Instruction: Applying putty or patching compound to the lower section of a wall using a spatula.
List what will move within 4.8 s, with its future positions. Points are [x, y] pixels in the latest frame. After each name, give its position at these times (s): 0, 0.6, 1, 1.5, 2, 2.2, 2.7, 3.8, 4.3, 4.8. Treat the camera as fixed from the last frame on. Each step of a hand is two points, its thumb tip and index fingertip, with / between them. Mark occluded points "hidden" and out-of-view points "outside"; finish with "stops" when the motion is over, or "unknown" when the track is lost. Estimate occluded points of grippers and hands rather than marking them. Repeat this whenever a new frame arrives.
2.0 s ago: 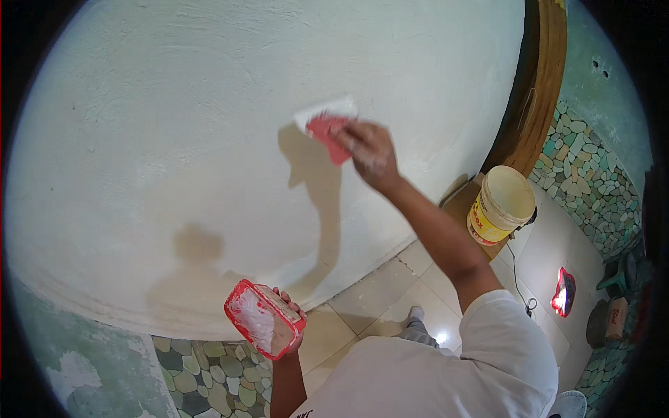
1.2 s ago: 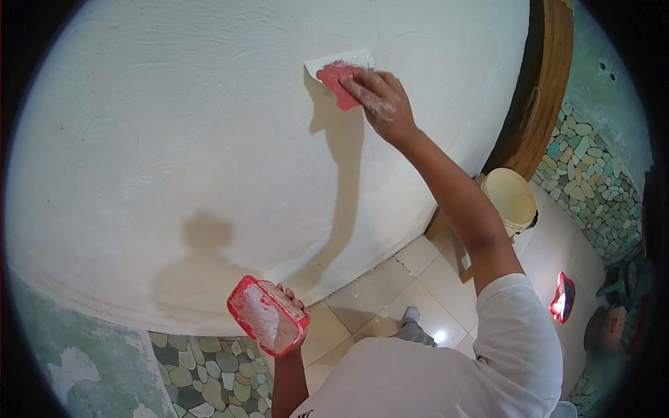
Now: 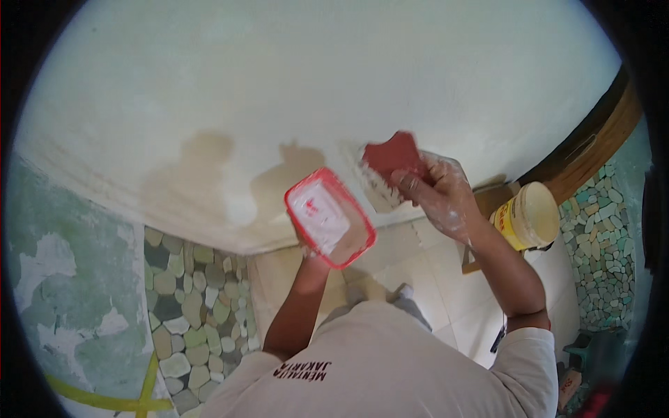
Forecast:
red plastic spatula: [389, 165] [363, 255] [413, 269] [420, 275] [434, 262] [435, 268] [437, 292] [441, 273] [453, 257] [455, 153]
red rectangular putty tub: [329, 218] [359, 250] [382, 270] [386, 264] [388, 259] [390, 262] [394, 268] [396, 267] [392, 253] [369, 210]
left hand: [305, 226]/[321, 193] [315, 244]/[354, 227] [337, 256]/[382, 235] [344, 253]/[384, 236] [338, 248]/[377, 232] [341, 249]/[385, 234] [345, 254]/[395, 237] [345, 257]/[394, 236] [345, 244]/[387, 227] [331, 196]/[367, 188]
right hand: [402, 171]/[394, 165] [368, 269]/[366, 260] [422, 271]/[415, 266] [426, 288]/[426, 270] [439, 277]/[432, 264] [440, 283]/[436, 267] [446, 309]/[445, 297] [450, 288]/[448, 276] [465, 270]/[465, 257] [467, 167]/[467, 157]

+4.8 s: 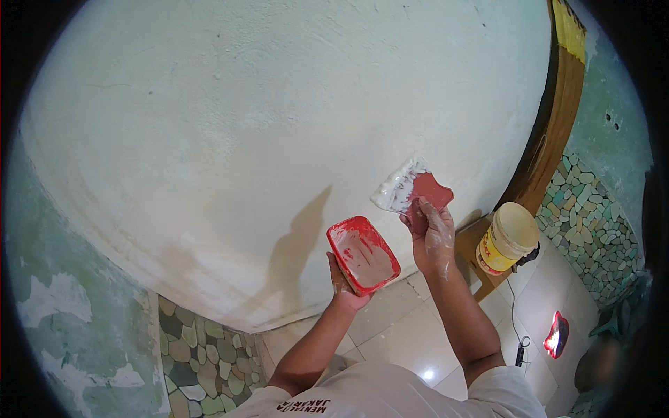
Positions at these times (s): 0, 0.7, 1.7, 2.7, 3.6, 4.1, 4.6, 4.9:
red plastic spatula: [414, 191] [336, 143] [293, 114] [226, 120] [225, 114] [328, 129] [220, 115] [340, 100]
red rectangular putty tub: [363, 255] [323, 231] [285, 260] [264, 267] [262, 266] [271, 262] [282, 260] [290, 253]
left hand: [332, 249]/[358, 238] [298, 226]/[325, 214] [269, 252]/[289, 243] [255, 262]/[275, 249] [251, 262]/[272, 248] [260, 256]/[282, 248] [266, 249]/[294, 238] [281, 248]/[299, 238]
right hand: [424, 199]/[423, 192] [332, 150]/[337, 142] [286, 115]/[286, 115] [220, 129]/[230, 109] [226, 136]/[222, 111] [316, 135]/[328, 125] [225, 126]/[225, 105] [338, 103]/[343, 89]

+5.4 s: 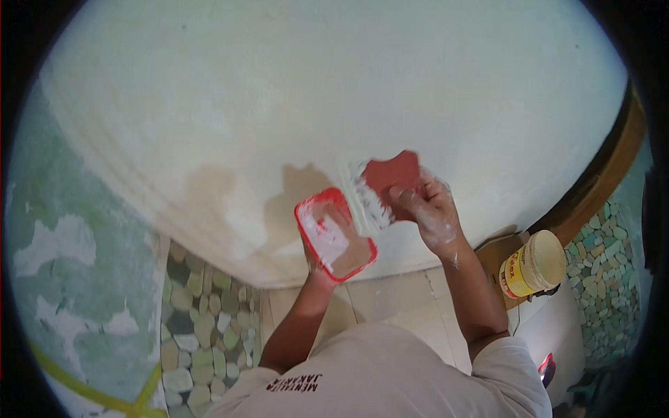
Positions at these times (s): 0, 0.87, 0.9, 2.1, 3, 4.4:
red plastic spatula: [382, 188] [393, 252] [393, 252] [439, 231] [446, 229] [446, 240]
red rectangular putty tub: [336, 234] [382, 252] [383, 252] [403, 248] [404, 250] [409, 254]
left hand: [323, 233]/[331, 210] [338, 248]/[374, 222] [338, 248]/[374, 222] [394, 241]/[408, 220] [372, 241]/[405, 222] [413, 255]/[417, 231]
right hand: [395, 190]/[387, 177] [401, 256]/[399, 238] [403, 257]/[399, 237] [450, 230]/[444, 220] [453, 235]/[448, 223] [457, 241]/[452, 233]

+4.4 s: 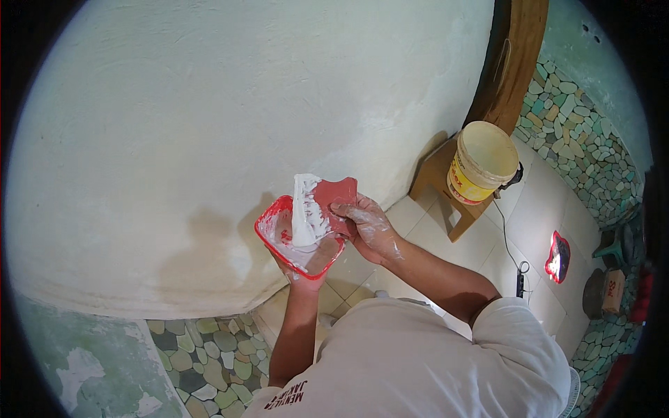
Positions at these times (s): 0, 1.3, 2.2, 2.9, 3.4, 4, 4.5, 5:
red plastic spatula: [324, 208] [324, 208] [294, 77] [284, 82] [232, 73] [278, 63] [234, 106] outside
red rectangular putty tub: [299, 238] [303, 240] [267, 318] [242, 322] [238, 331] [239, 324] [236, 329] [232, 324]
left hand: [301, 239]/[298, 210] [263, 257]/[292, 217] [227, 309]/[248, 299] [220, 320]/[231, 303] [222, 327]/[234, 313] [223, 321]/[236, 307] [222, 329]/[237, 313] [219, 323]/[231, 308]
right hand: [335, 203]/[330, 196] [339, 203]/[330, 196] [281, 58]/[292, 58] [291, 66]/[280, 68] [243, 33]/[245, 38] [270, 32]/[283, 29] [244, 92]/[246, 90] outside

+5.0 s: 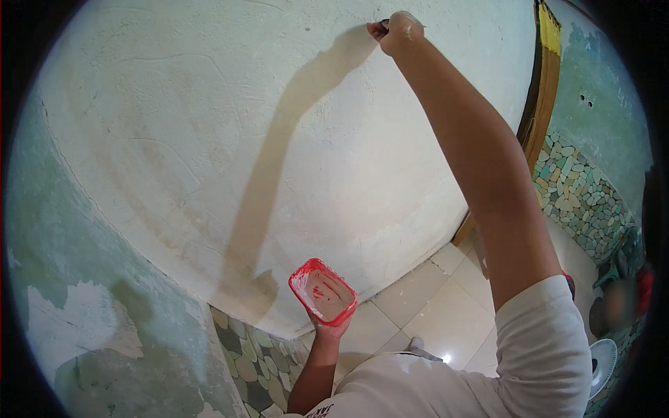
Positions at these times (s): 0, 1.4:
red plastic spatula: [388, 25] [370, 90]
right hand: [396, 22]/[386, 24] [372, 73]/[370, 76]

